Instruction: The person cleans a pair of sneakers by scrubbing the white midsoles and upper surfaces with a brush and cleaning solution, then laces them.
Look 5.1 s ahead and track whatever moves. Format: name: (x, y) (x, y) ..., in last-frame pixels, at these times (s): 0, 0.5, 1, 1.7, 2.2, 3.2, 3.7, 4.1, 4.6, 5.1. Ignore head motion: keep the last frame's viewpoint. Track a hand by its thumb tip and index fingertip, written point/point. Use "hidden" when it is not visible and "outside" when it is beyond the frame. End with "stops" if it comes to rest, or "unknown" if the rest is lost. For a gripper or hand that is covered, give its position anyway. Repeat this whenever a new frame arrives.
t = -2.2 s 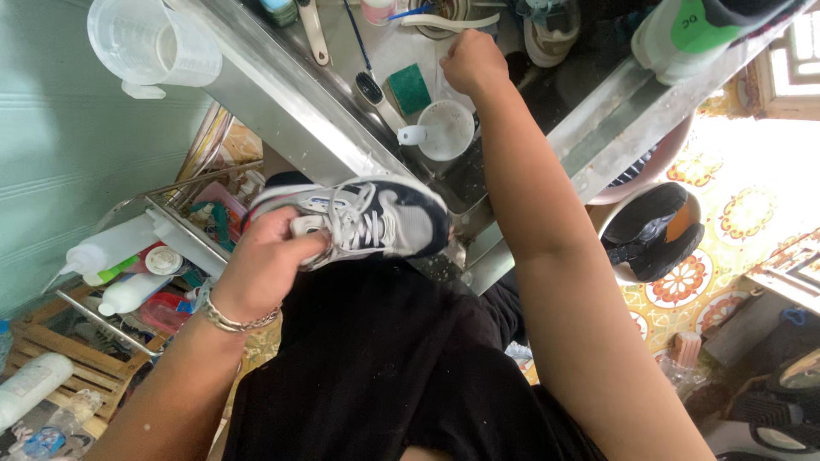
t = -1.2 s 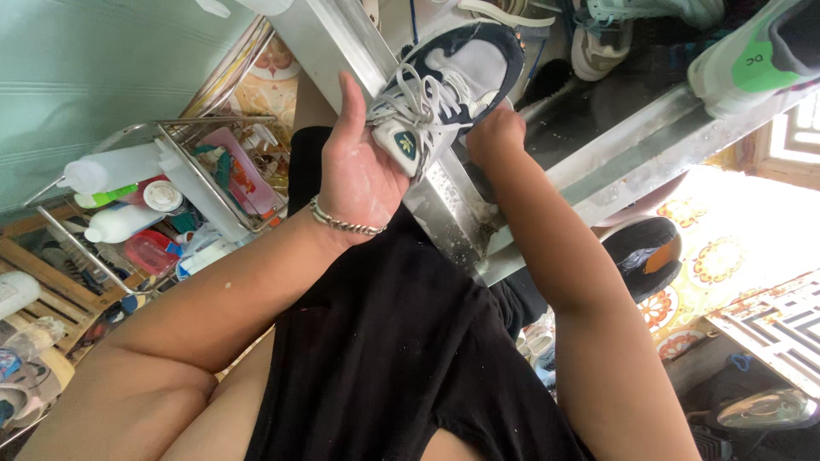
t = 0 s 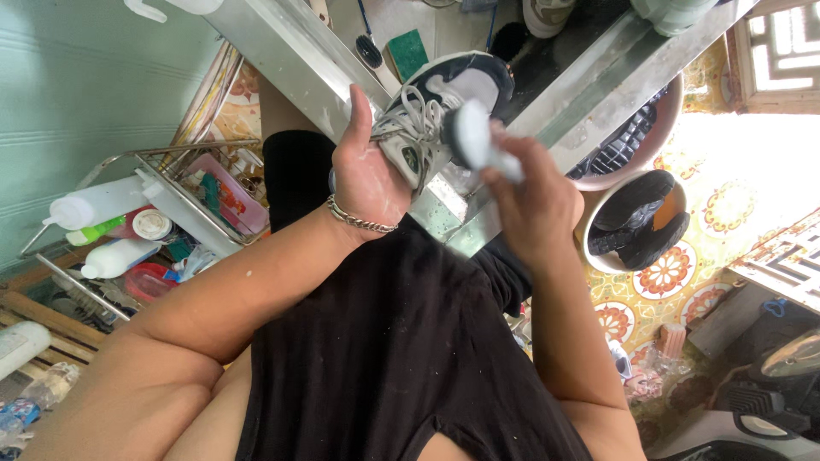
white and navy sneaker: (436, 115) (439, 112) (451, 105) (446, 116) (455, 118) (436, 144) (445, 144) (443, 147) (432, 147) (427, 146)
white scrub brush with dark bristles: (479, 141) (473, 122) (438, 152) (515, 101) (499, 119) (528, 128) (568, 129) (528, 142) (547, 143) (481, 152)
left hand: (347, 89)/(442, 90) (332, 83)/(434, 95) (336, 91)/(445, 102) (352, 92)/(449, 96) (375, 86)/(457, 93) (448, 152)/(482, 156) (443, 161)/(482, 168) (461, 183)/(473, 182) (466, 153)/(477, 160) (462, 184)/(471, 185)
right hand: (478, 171)/(491, 136) (465, 153)/(475, 122) (452, 179)/(461, 150) (501, 133)/(514, 107) (496, 153)/(513, 123) (531, 150)/(549, 129) (539, 154)/(557, 135) (530, 168)/(550, 145) (543, 162)/(562, 141) (502, 177)/(514, 154)

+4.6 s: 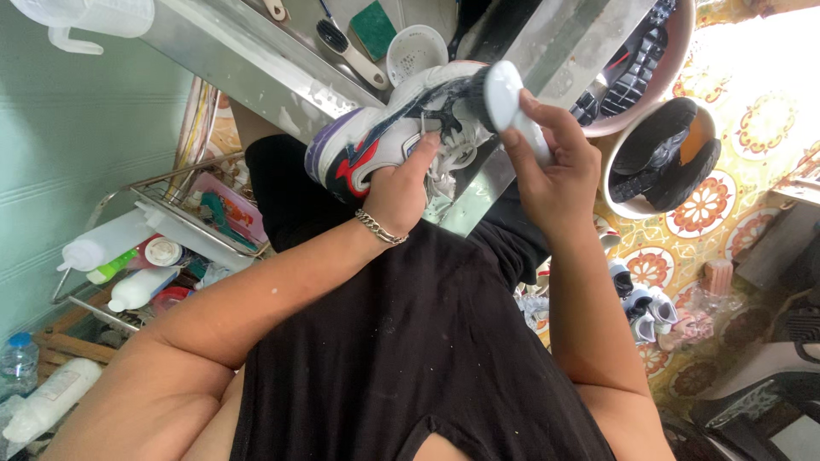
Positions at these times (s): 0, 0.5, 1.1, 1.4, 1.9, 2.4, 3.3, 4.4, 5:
white and navy sneaker: (395, 134) (395, 134) (405, 128) (403, 128) (399, 140) (366, 118) (322, 81) (390, 90) (396, 84)
white scrub brush with dark bristles: (509, 108) (440, 130) (466, 142) (470, 140) (483, 126) (460, 83) (422, 44) (457, 88) (484, 68)
left hand: (429, 134)/(446, 138) (438, 165)/(449, 165) (431, 175)/(449, 174) (428, 172)/(444, 174) (425, 179)/(440, 169) (366, 150)/(380, 134) (226, 87)/(318, 54) (286, 81)/(409, 71) (300, 71)/(398, 53)
right hand: (507, 129)/(524, 102) (467, 153)/(472, 127) (485, 165)/(502, 136) (485, 168)/(500, 138) (490, 148)/(500, 118) (468, 102)/(475, 69) (441, 67)/(434, 43) (464, 119)/(472, 90) (481, 91)/(498, 66)

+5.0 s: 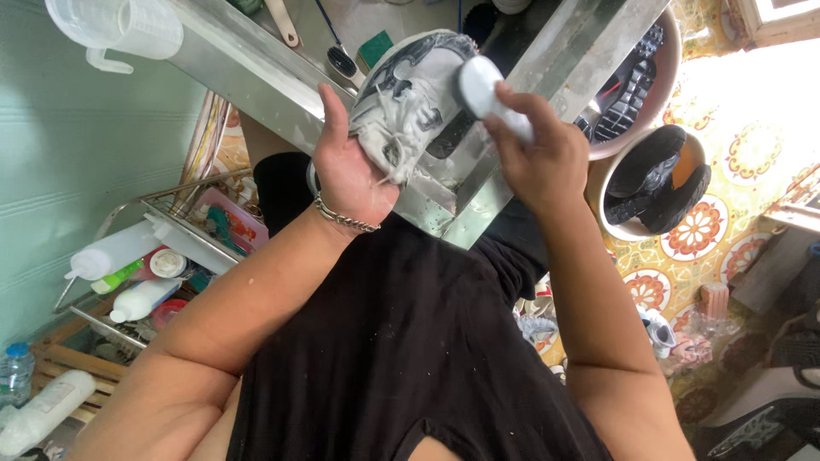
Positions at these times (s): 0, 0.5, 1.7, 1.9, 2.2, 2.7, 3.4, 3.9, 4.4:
white and navy sneaker: (407, 109) (404, 103) (367, 103) (363, 105) (363, 106) (361, 95) (363, 115) (406, 163) (422, 168)
white scrub brush with dark bristles: (489, 96) (431, 144) hidden hidden hidden hidden hidden hidden hidden
left hand: (320, 96)/(409, 81) (328, 95)/(406, 85) (283, 99)/(376, 97) (278, 102)/(380, 84) (277, 96)/(376, 77) (302, 92)/(369, 71) (314, 100)/(387, 90) (421, 177)/(436, 175) (414, 119)/(450, 148)
right hand: (486, 117)/(502, 95) (442, 169)/(446, 134) (379, 167)/(359, 156) (380, 180)/(378, 166) (401, 167)/(400, 172) (478, 145)/(477, 155) (373, 151)/(379, 136) (431, 183)/(433, 179) (465, 160)/(466, 129)

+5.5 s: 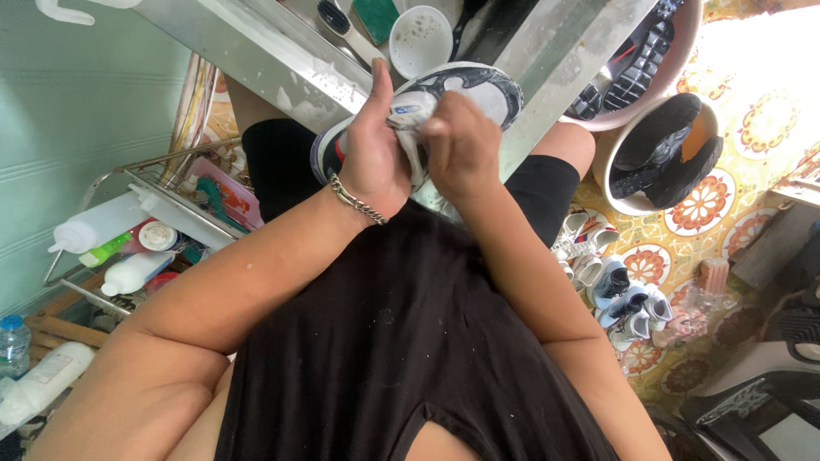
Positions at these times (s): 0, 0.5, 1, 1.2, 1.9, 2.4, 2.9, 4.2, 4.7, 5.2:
white and navy sneaker: (420, 115) (355, 75) (304, 31) (289, 23) (292, 20) (293, 49) (332, 90) (412, 87) stops
white scrub brush with dark bristles: hidden hidden outside outside outside (405, 1) (445, 93) (425, 149) (387, 171) (418, 136)
left hand: (373, 62)/(431, 99) (333, 91)/(350, 97) (232, 3)/(293, 3) outside outside (184, 13)/outside (331, 108)/(345, 83) (327, 78)/(388, 76) (297, 45)/(404, 50) (303, 32)/(384, 33)
right hand: (429, 111)/(430, 122) (373, 112)/(366, 109) outside outside outside (421, 80)/(418, 73) (456, 137)/(457, 85) (442, 163)/(450, 136) (422, 184)/(422, 158) (436, 169)/(435, 143)

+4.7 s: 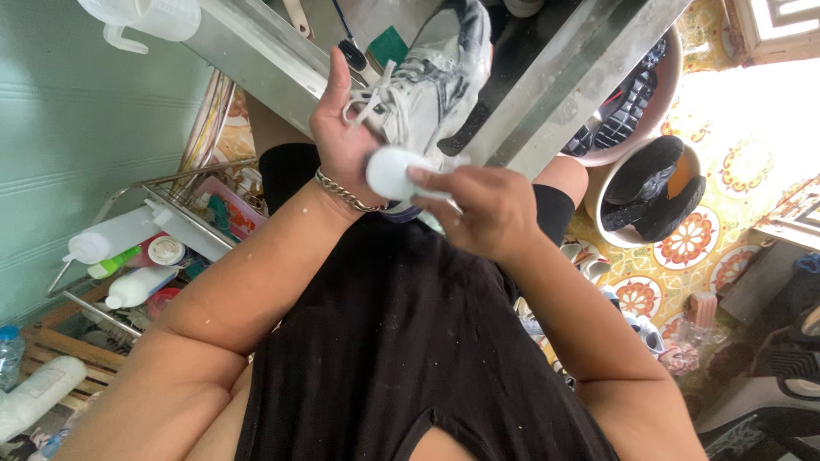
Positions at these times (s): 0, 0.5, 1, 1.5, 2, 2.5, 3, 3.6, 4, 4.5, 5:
white and navy sneaker: (425, 96) (427, 101) (422, 106) (431, 100) (440, 99) (435, 101) (431, 106) (437, 106) (445, 110) (430, 103) (425, 102)
white scrub brush with dark bristles: (404, 177) (434, 145) (466, 117) (452, 129) (420, 179) (434, 147) (504, 102) (511, 99) (443, 157) (468, 122) (469, 124)
left hand: (330, 58)/(424, 67) (336, 48)/(407, 52) (338, 49)/(426, 61) (333, 53)/(424, 64) (336, 53)/(423, 70) (342, 59)/(434, 73) (346, 71)/(420, 70) (353, 77)/(425, 76) (368, 86)/(434, 79) (331, 69)/(419, 81) (325, 76)/(404, 88)
right hand: (436, 190)/(438, 165) (449, 177)/(450, 151) (464, 143)/(463, 125) (467, 148)/(469, 122) (467, 177)/(460, 157) (468, 171)/(462, 149) (489, 137)/(495, 116) (492, 137)/(504, 117) (468, 172)/(477, 147) (463, 158)/(464, 135) (476, 149)/(481, 121)

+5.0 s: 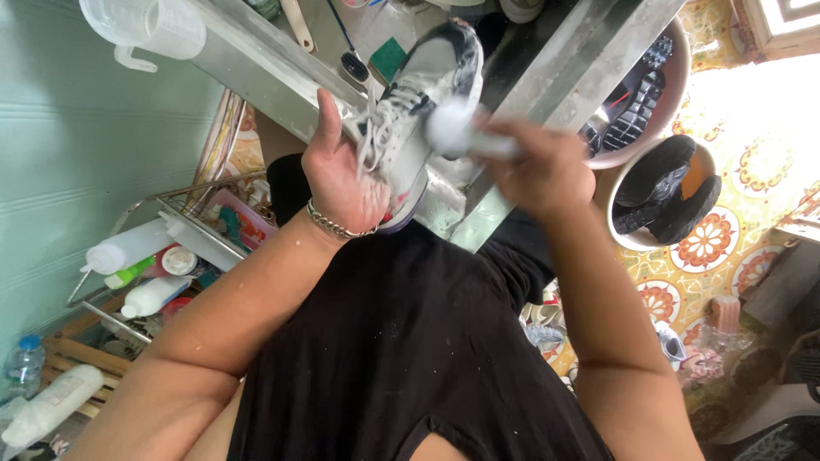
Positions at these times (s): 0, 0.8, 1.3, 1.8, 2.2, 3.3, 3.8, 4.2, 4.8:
white and navy sneaker: (416, 113) (421, 112) (415, 111) (409, 112) (361, 103) (381, 102) (389, 124) (391, 124) (404, 143)
white scrub brush with dark bristles: (461, 132) (427, 167) (400, 196) (456, 132) (452, 57) hidden (401, 63) stops
left hand: (317, 92)/(395, 99) (315, 92)/(416, 93) (311, 98)/(414, 100) (305, 105)/(416, 94) (267, 100)/(360, 73) (313, 93)/(381, 108) (335, 90)/(399, 103) (350, 92)/(415, 113) (403, 153)/(420, 162)
right hand: (470, 155)/(474, 128) (452, 164)/(447, 145) (440, 203)/(434, 179) (460, 169)/(462, 138) (473, 88)/(462, 54) (404, 162)/(407, 163) (427, 156)/(426, 148) (397, 144)/(399, 136) (485, 97)/(479, 106)

